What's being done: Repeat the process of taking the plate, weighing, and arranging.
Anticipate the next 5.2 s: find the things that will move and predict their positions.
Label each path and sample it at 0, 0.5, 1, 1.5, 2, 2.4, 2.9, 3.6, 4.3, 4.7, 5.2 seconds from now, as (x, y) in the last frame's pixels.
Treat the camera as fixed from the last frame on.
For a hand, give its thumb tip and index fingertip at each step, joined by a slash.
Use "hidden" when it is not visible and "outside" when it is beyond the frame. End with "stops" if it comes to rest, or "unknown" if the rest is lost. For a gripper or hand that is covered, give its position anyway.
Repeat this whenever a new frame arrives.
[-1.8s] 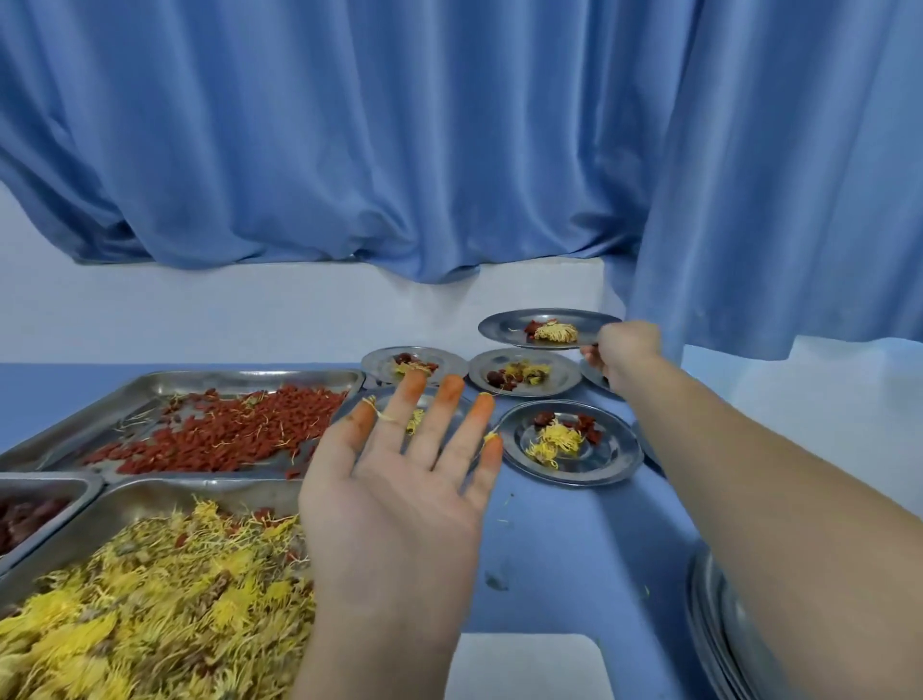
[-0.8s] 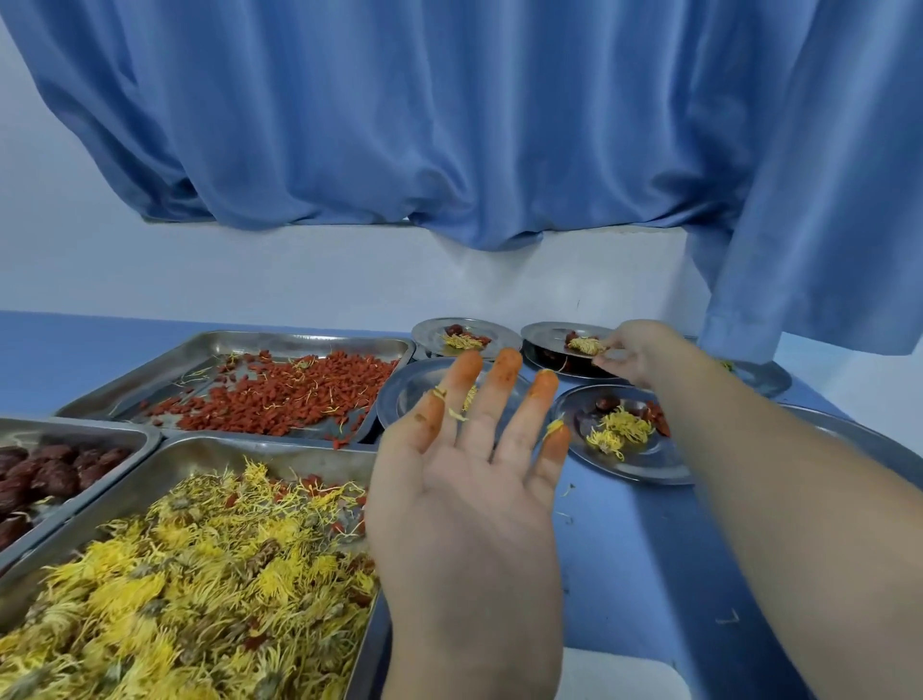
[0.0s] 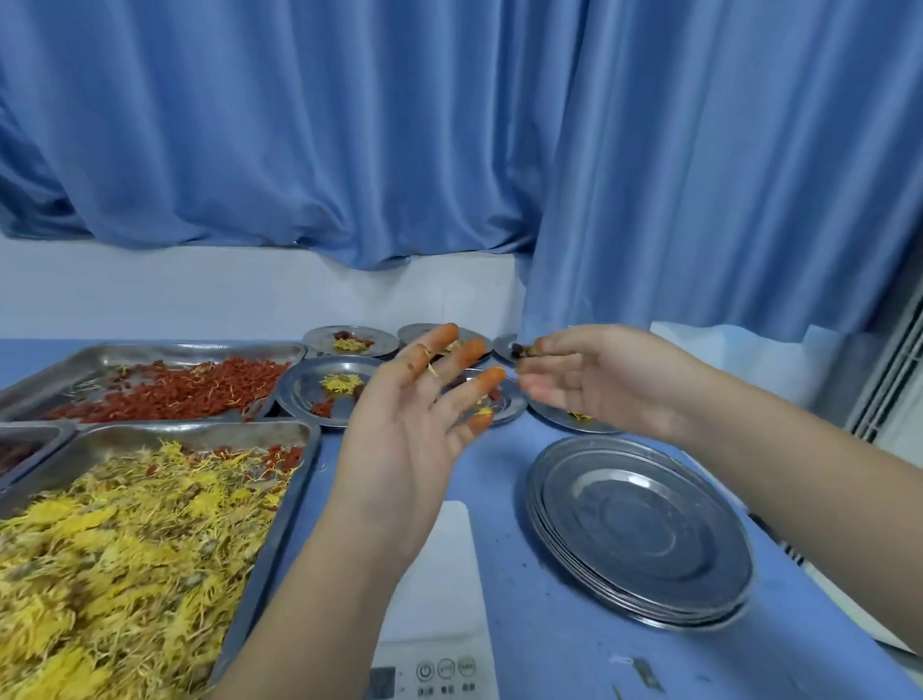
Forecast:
round steel plate: (642, 522) (626, 493) (623, 489) (451, 511) (415, 548) (412, 572) stops
left hand: (428, 349)/(464, 331) (283, 517)/(312, 498) (281, 602)/(300, 570) (281, 603)/(290, 559) (277, 604)/(287, 567) (274, 603)/(288, 583) (276, 606)/(291, 585) (282, 608)/(295, 576) (47, 573)/(90, 508) (37, 611)/(72, 575) (119, 489)/(125, 494)
right hand: (536, 350)/(524, 352) (644, 608)/(652, 598) (674, 564)/(660, 594) (509, 593)/(503, 613) (453, 656)/(460, 643) outside/(485, 699) outside/(472, 683) outside/(475, 698) outside outside (449, 699)/outside

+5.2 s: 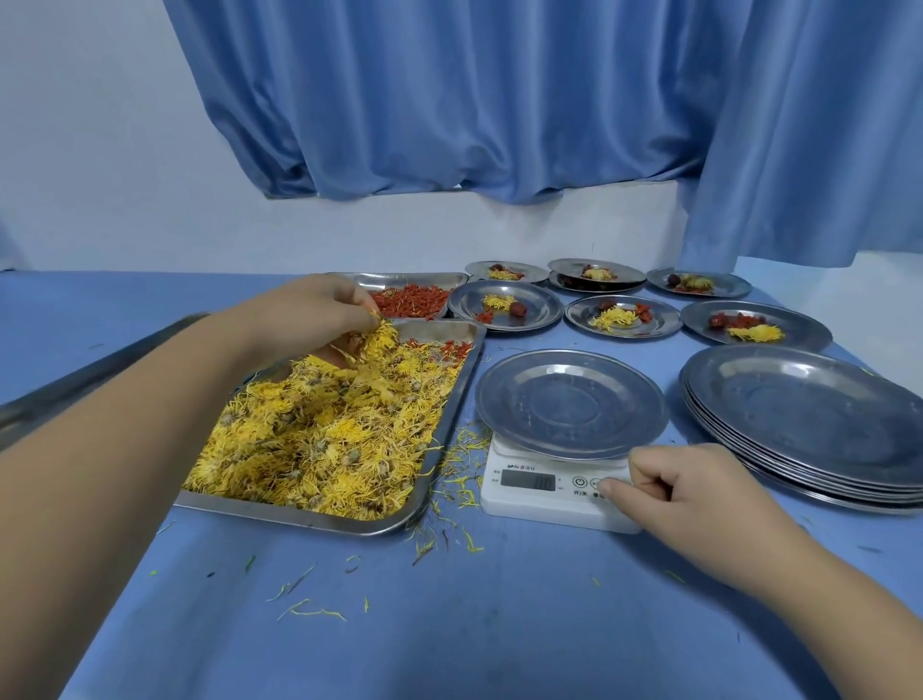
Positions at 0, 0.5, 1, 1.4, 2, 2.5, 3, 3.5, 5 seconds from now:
dried yellow chrysanthemum: (375, 343) (371, 338) (376, 339) (385, 334) (344, 331) (488, 344) (576, 408) stops
left hand: (375, 318)/(377, 323) (373, 321)/(383, 321) (381, 314)/(392, 311) (390, 310)/(402, 300) (352, 314)/(362, 299) (515, 316)/(516, 315) (559, 299)/(575, 328) (420, 307)/(434, 319) (234, 369)/(229, 377)
right hand: (601, 487)/(673, 501) (599, 487)/(659, 501) (596, 485)/(671, 506) (383, 388)/(433, 340) (387, 411)/(369, 391) (643, 371)/(625, 364) (620, 385)/(601, 383) (464, 396)/(454, 413) (402, 426)/(400, 445)

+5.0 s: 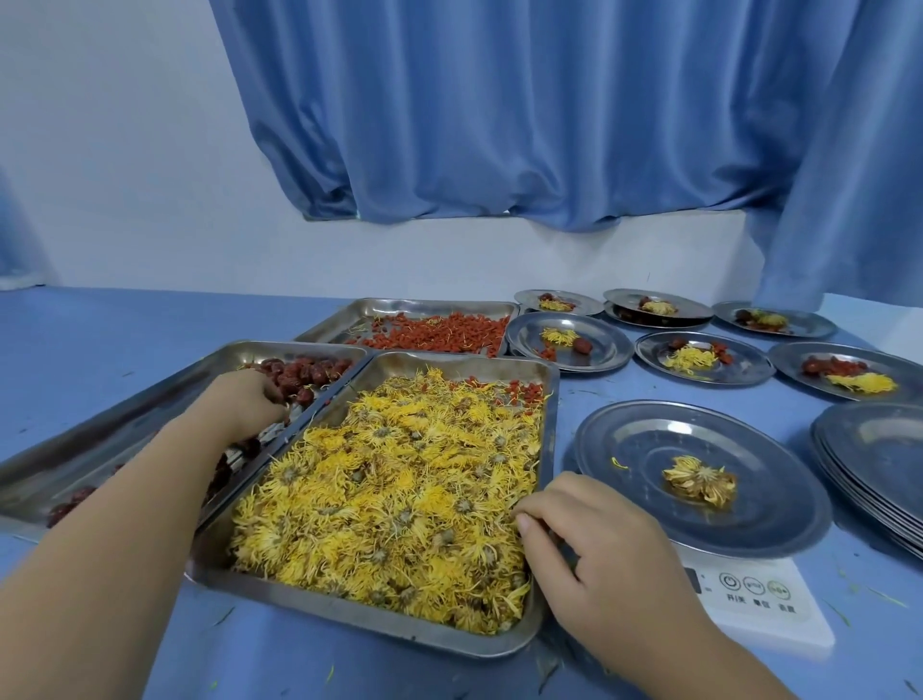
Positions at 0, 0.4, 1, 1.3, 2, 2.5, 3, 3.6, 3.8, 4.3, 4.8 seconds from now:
dried red date: (277, 403) (410, 362) (628, 439) (635, 452) stops
left hand: (284, 409)/(277, 417) (418, 370)/(431, 350) (649, 440)/(651, 415) (621, 408)/(621, 395) (496, 337)/(493, 330) (475, 331)/(487, 327) (454, 351)/(460, 348) (445, 356)/(459, 350) (439, 349)/(455, 351) (449, 349)/(461, 351) (453, 339)/(461, 332)
right hand: (524, 512)/(513, 531) (622, 454)/(604, 502) (901, 378)/(796, 419) (830, 392)/(765, 427) (667, 309)/(662, 335) (687, 306)/(678, 329) (669, 322)/(664, 344) (670, 321)/(665, 348) (670, 321)/(667, 348) (666, 323)/(665, 353) (662, 322)/(665, 353)

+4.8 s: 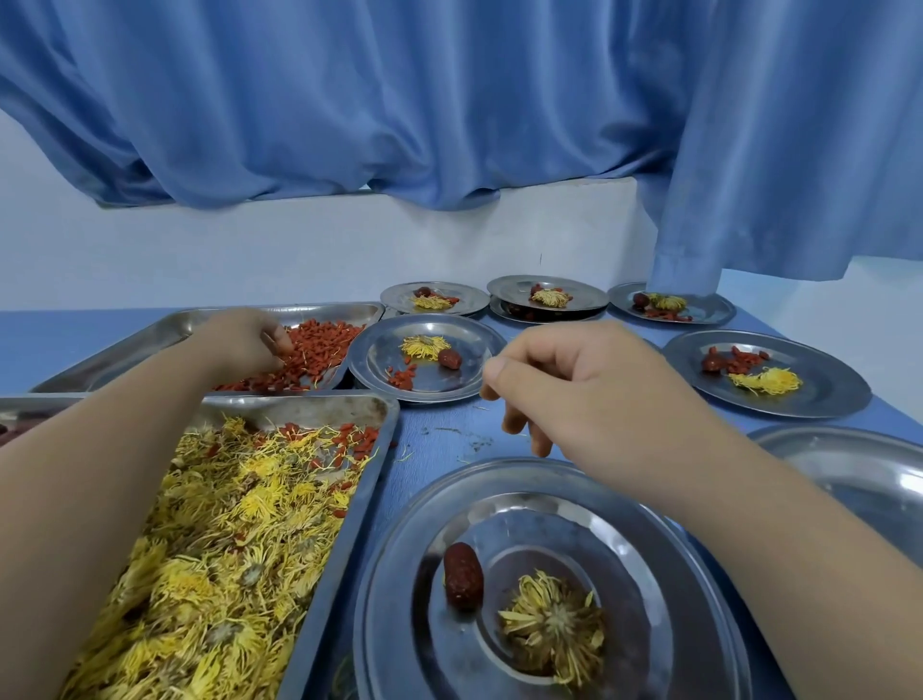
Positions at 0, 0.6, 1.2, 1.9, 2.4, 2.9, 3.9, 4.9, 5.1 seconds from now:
pinch of red goji berries: (280, 343) (410, 378) (570, 459) (522, 506) (526, 498) (538, 512) (558, 600) stops
left hand: (273, 367)/(283, 357) (408, 390)/(417, 366) (577, 449)/(583, 467) (493, 479)/(541, 449) (542, 488)/(547, 460) (514, 480)/(565, 471) (550, 502)/(567, 454) (426, 389)/(520, 411) (448, 397)/(510, 405)
right hand: (484, 360)/(498, 409) (505, 300)/(510, 355) (594, 243)/(581, 307) (547, 434)/(560, 452) (588, 438)/(599, 453) outside/(694, 684) outside outside outside/(727, 695)

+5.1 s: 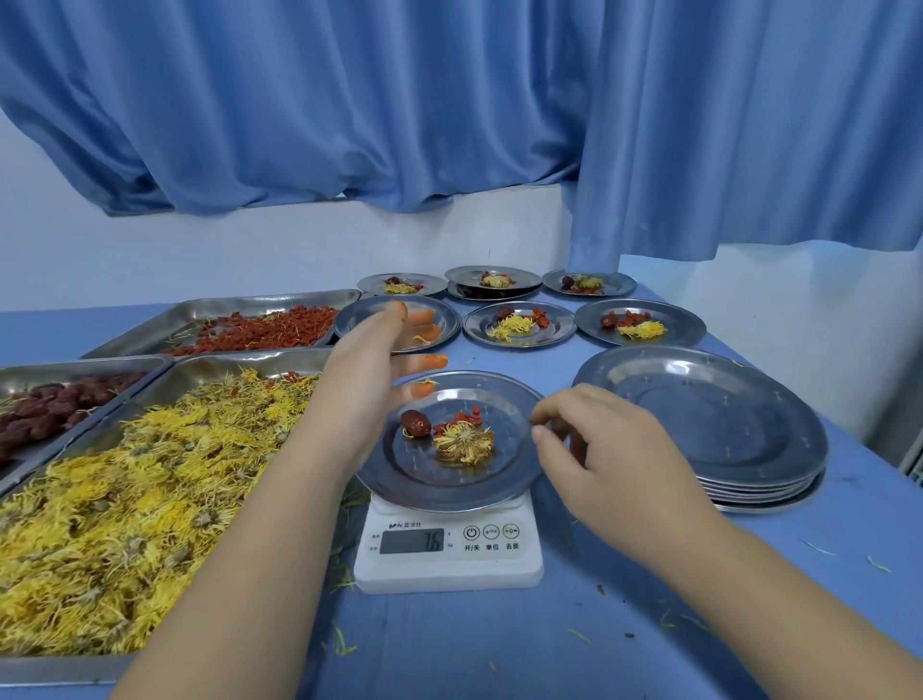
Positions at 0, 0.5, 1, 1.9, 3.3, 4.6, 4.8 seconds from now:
round steel plate: (454, 439) (456, 439) (464, 379) (500, 299) (512, 319) stops
round steel plate: (702, 411) (702, 411) (702, 411) (702, 411) (702, 411) (664, 382) (591, 373)
dried yellow chrysanthemum: (463, 443) (463, 443) (473, 383) (506, 305) (512, 326) stops
dried red date: (415, 424) (415, 424) (420, 363) (482, 295) (494, 313) stops
pinch of red goji berries: (463, 420) (463, 420) (459, 361) (505, 296) (521, 316) stops
left hand: (396, 306)/(433, 315) (322, 335)/(359, 345) (261, 326)/(307, 322) (267, 338)/(324, 319) (359, 341)/(389, 345) (354, 351)/(384, 354) (334, 348)/(361, 348)
right hand: (534, 428)/(526, 426) (541, 447)/(544, 443) (552, 402)/(562, 397) (543, 312)/(547, 303) (589, 386)/(596, 385) (684, 420)/(660, 410) (638, 409)/(626, 412)

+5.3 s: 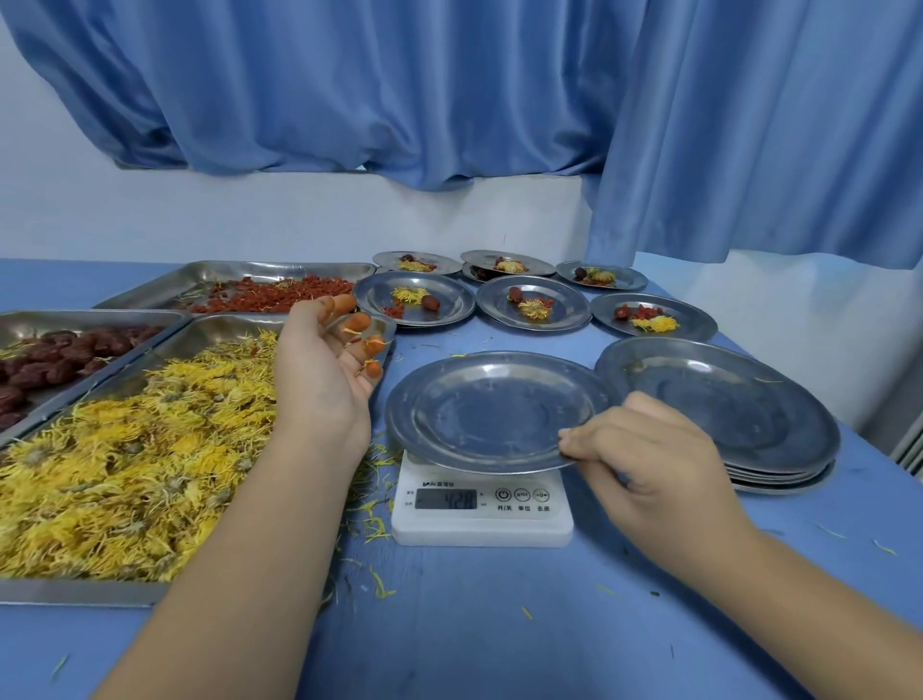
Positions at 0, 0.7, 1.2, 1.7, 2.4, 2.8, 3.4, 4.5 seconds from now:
round steel plate: (503, 411) (484, 401) stops
dried yellow chrysanthemum: hidden hidden hidden hidden hidden hidden (252, 346) (418, 346)
left hand: (331, 302)/(353, 301) (343, 303)/(361, 303) (346, 305)/(366, 304) (372, 306)/(391, 301) (409, 322)/(424, 311) (255, 353)/(271, 342) (262, 348)/(269, 340) (432, 328)/(450, 329)
right hand: (576, 433)/(571, 444) (583, 463)/(569, 446) (541, 551)/(539, 494) (552, 512)/(546, 500) (523, 529)/(574, 536) (469, 532)/(509, 532) (482, 505)/(541, 508) (502, 480)/(554, 487)

